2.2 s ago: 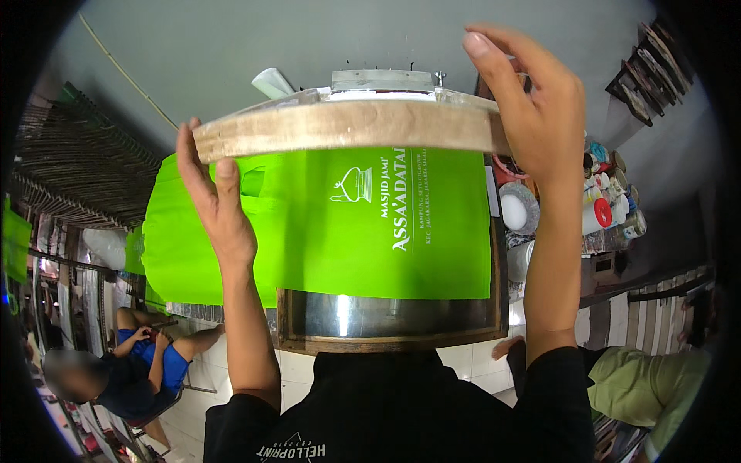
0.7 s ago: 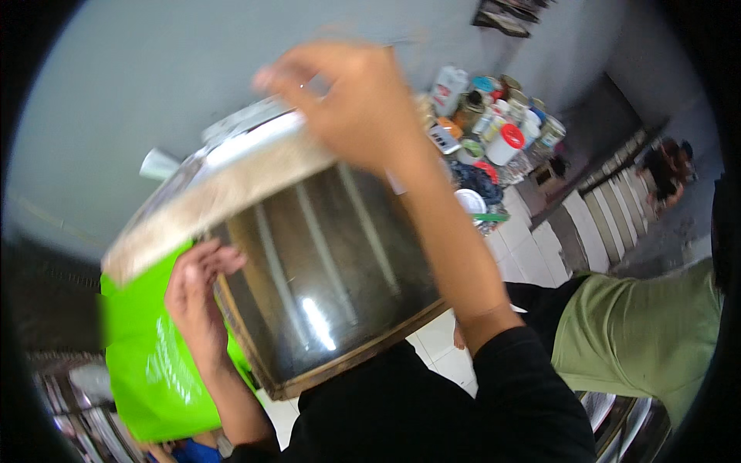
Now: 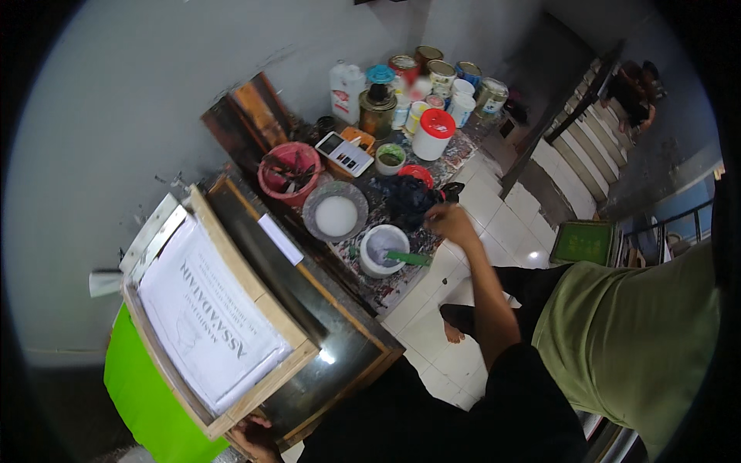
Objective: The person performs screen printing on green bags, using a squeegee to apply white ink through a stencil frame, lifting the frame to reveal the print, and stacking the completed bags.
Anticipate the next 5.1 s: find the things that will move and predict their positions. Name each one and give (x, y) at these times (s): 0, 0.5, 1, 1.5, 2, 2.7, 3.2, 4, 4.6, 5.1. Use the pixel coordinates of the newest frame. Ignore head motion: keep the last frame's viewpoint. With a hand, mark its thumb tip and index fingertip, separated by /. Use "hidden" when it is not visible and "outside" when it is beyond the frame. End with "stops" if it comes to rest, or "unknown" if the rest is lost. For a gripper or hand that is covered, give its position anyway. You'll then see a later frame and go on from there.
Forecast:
wooden screen printing frame: (214, 313) (206, 319) (211, 320) (218, 327) (217, 319) (215, 320) (215, 319) (208, 327) (200, 328) (198, 327)
small wiping wad: hidden hidden hidden hidden (366, 191) (347, 215) (342, 207) (262, 228) (182, 300) (199, 334)
left hand: (231, 426)/(240, 415) (224, 434)/(235, 422) (230, 440)/(240, 422) (236, 447)/(247, 435) (237, 439)/(243, 424) (246, 424)/(258, 417) (251, 419)/(254, 415) (254, 414)/(263, 410) (256, 408)/(268, 404) (258, 412)/(269, 408)
right hand: (427, 224)/(427, 213) (393, 239)/(392, 229) (381, 229)/(379, 216) (392, 197)/(393, 182) (368, 194)/(368, 187) (349, 215)/(340, 213) (351, 204)/(343, 207) (279, 235)/(262, 223) (186, 303)/(183, 300) (193, 326)/(192, 326)

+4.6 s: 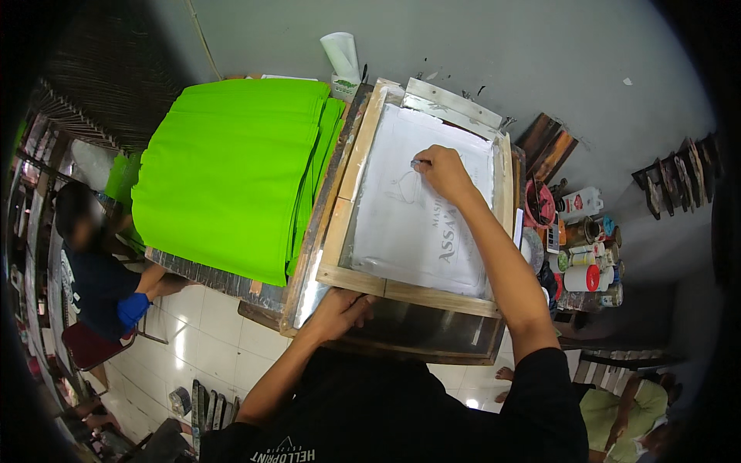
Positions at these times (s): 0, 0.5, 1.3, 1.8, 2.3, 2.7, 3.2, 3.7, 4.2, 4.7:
small wiping wad: (416, 163) (396, 197) (389, 186) (430, 166) (403, 215) (438, 189) (451, 160) (459, 153) (455, 197) (480, 161)
right hand: (417, 169)/(413, 164) (404, 187)/(400, 185) (398, 190)/(396, 189) (424, 174)/(420, 171) (419, 208)/(413, 205) (444, 191)/(438, 187) (454, 170)/(448, 166) (454, 160)/(449, 154) (473, 192)/(463, 188) (484, 171)/(477, 169)

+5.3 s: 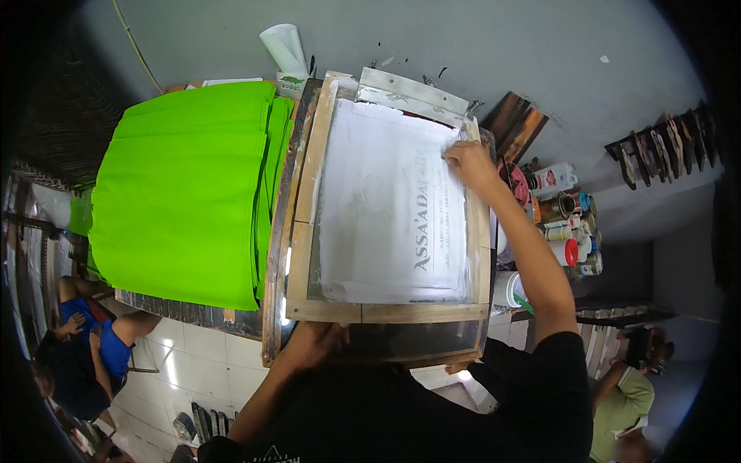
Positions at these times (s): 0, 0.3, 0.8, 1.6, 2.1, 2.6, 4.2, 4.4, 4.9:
small wiping wad: (446, 160) (442, 183) (430, 257) (440, 231) (434, 268) (419, 205) (386, 143) (423, 190) (442, 147)
right hand: (453, 169)/(443, 166) (451, 197)/(441, 195) (447, 252)/(438, 251) (455, 244)/(444, 241) (445, 260)/(434, 259) (433, 219)/(423, 214) (399, 155)/(390, 149) (436, 180)/(428, 178) (447, 159)/(440, 155)

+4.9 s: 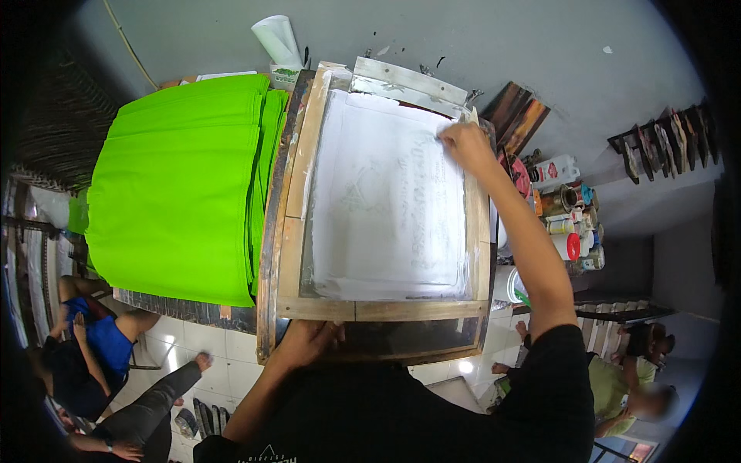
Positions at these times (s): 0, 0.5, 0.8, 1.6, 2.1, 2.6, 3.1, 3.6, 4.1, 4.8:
small wiping wad: (440, 138) (415, 171) (408, 162) (427, 256) (418, 266) (432, 239) (436, 253) (441, 171) (427, 144) (335, 169)
right hand: (446, 150)/(438, 146) (430, 164)/(422, 162) (424, 157)/(418, 155) (438, 252)/(438, 254) (434, 264)/(437, 265) (440, 256)/(444, 257) (447, 243)/(440, 241) (450, 185)/(442, 182) (434, 154)/(428, 152) (356, 177)/(349, 176)

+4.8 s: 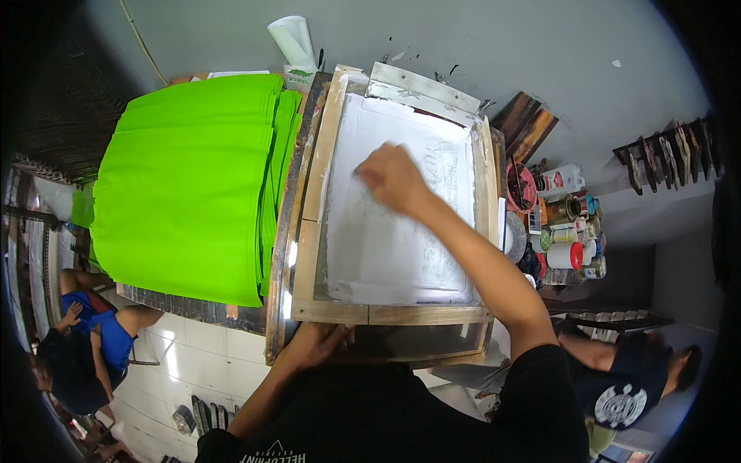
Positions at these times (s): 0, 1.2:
wooden screen printing frame: (398, 199) (413, 206)
small wiping wad: (357, 172) (401, 184)
right hand: (377, 182)/(371, 181) (394, 200)/(390, 198)

